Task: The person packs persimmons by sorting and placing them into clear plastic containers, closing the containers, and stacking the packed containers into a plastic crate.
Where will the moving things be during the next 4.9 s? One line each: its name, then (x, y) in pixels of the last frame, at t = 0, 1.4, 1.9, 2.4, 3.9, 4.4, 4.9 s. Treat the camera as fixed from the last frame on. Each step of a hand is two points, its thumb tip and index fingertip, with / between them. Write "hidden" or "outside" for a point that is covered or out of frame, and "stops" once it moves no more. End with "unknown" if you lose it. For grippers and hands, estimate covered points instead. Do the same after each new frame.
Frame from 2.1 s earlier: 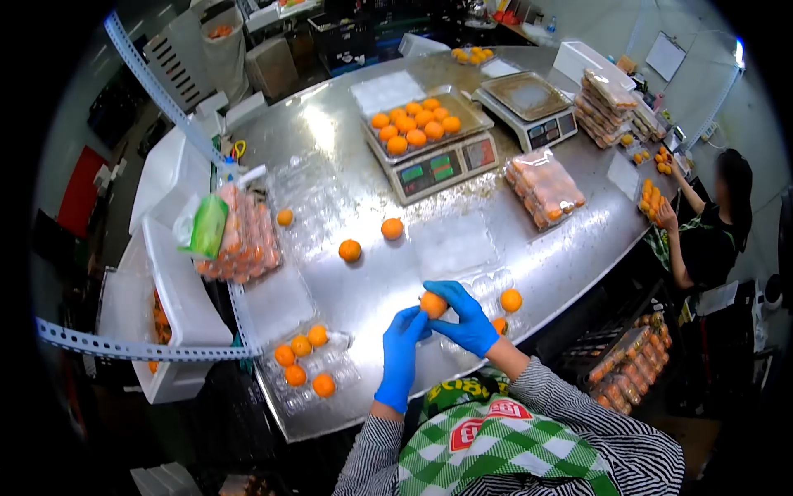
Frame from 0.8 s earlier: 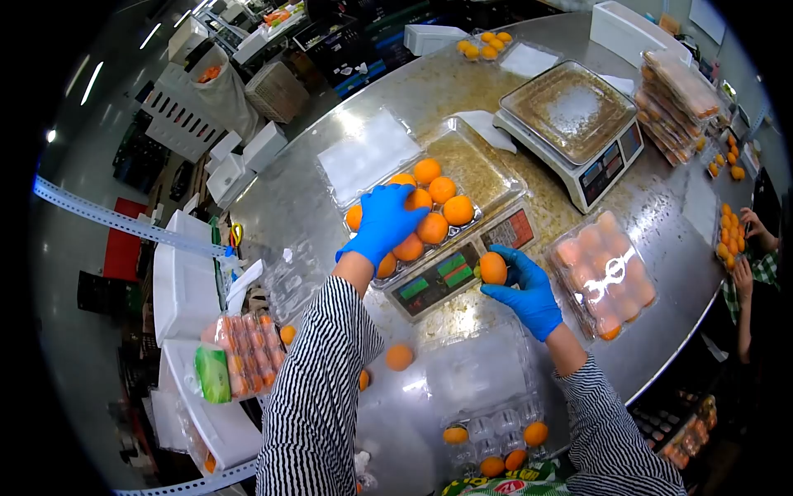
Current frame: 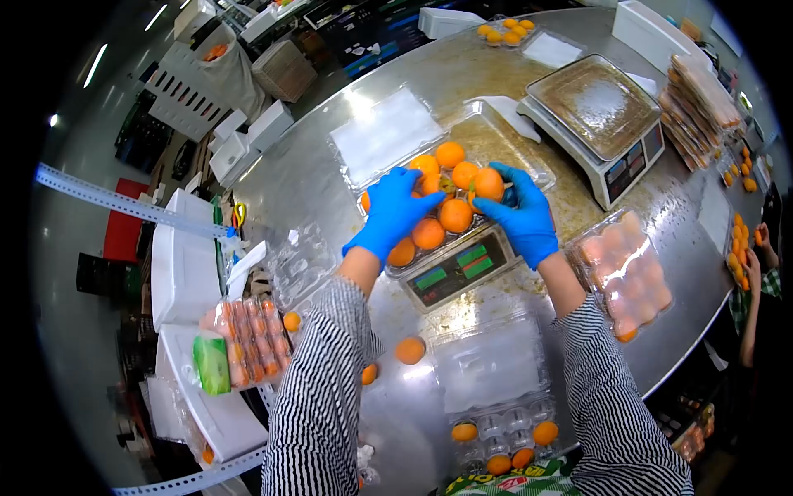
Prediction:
large orange persimmon: (487, 185) (409, 206) stops
orange persimmon with green calyx: hidden (448, 420) (497, 457) (589, 437) (490, 426) stops
yellowish persimmon: (498, 465) (498, 465) (498, 465) (498, 465) outside (479, 493) outside
left hand: (442, 195)/(423, 182) (442, 434)/(432, 420) (477, 470)/(480, 457) (413, 495)/(421, 488) outside/(465, 492) outside outside/(449, 491)
right hand: (478, 204)/(491, 171) (476, 341)/(472, 322) (491, 488)/(490, 454) (588, 460)/(586, 442) outside/(486, 495) (494, 492)/(502, 473) (515, 476)/(527, 455)

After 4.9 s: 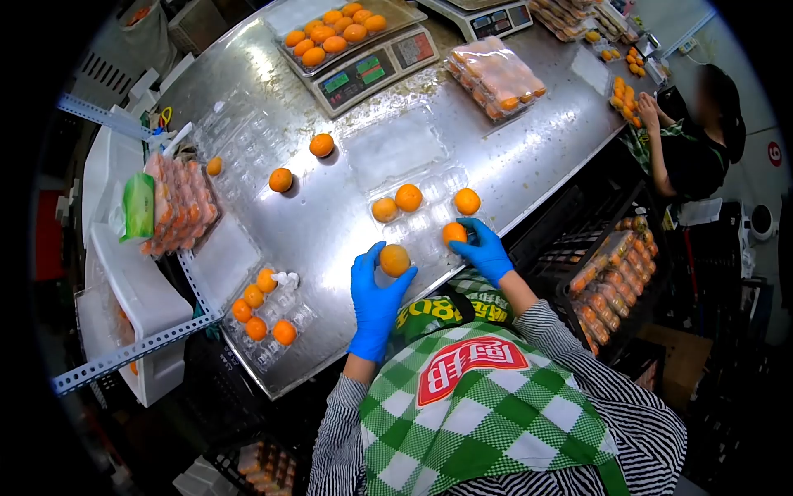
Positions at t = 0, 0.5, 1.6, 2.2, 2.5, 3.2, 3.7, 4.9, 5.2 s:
large orange persimmon: (322, 35) (322, 35) (322, 35) (322, 35) (322, 35) (322, 35) (322, 35) (309, 24) (308, 74)
yellowish persimmon: (394, 259) (395, 252) (406, 222) (420, 213) (426, 214) (425, 219) stops
small deep-orange persimmon: (455, 234) (452, 220) (440, 181) (446, 172) (447, 170) (437, 163) (442, 138) (346, 10) (322, 29)
left hand: (413, 271)/(383, 246) (412, 262)/(387, 240) (422, 232)/(397, 205) (430, 225)/(413, 196) (429, 229)/(423, 197) (425, 234)/(421, 204) (409, 204)/(405, 179) (318, 22)/(299, 23) (312, 75)/(297, 73)
right hand: (453, 244)/(457, 222) (456, 238)/(460, 200) (450, 178)/(446, 170) (459, 169)/(453, 159) (451, 177)/(447, 158) (437, 177)/(444, 148) (443, 146)/(440, 121) (350, 13)/outside (330, 27)/(327, 13)

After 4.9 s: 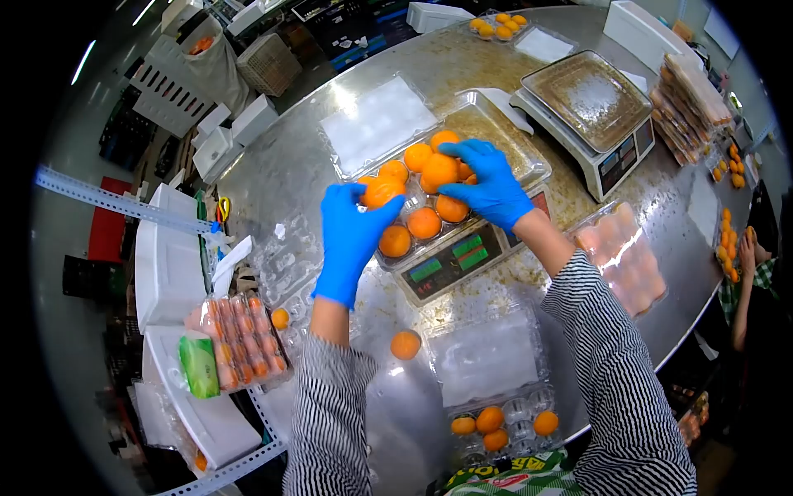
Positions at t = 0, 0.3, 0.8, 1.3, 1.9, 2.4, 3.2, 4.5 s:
large orange persimmon: (384, 193) (387, 313) (498, 448) (561, 429) (518, 421) (535, 427) (509, 464) (512, 465)
small deep-orange persimmon: (440, 171) (404, 195) stops
left hand: (397, 202)/(368, 190) (394, 329)/(372, 314) (510, 457)/(491, 435) (507, 470)/(493, 450) (432, 472)/(424, 462) (458, 470)/(452, 460) (505, 477)/(501, 457) (511, 474)/(501, 447)
right hand: (446, 187)/(444, 150) (417, 204)/(410, 174) (504, 442)/(495, 417) (561, 439)/(558, 411) (517, 432)/(518, 405) (553, 424)/(532, 413) (507, 474)/(511, 447) (513, 476)/(521, 459)

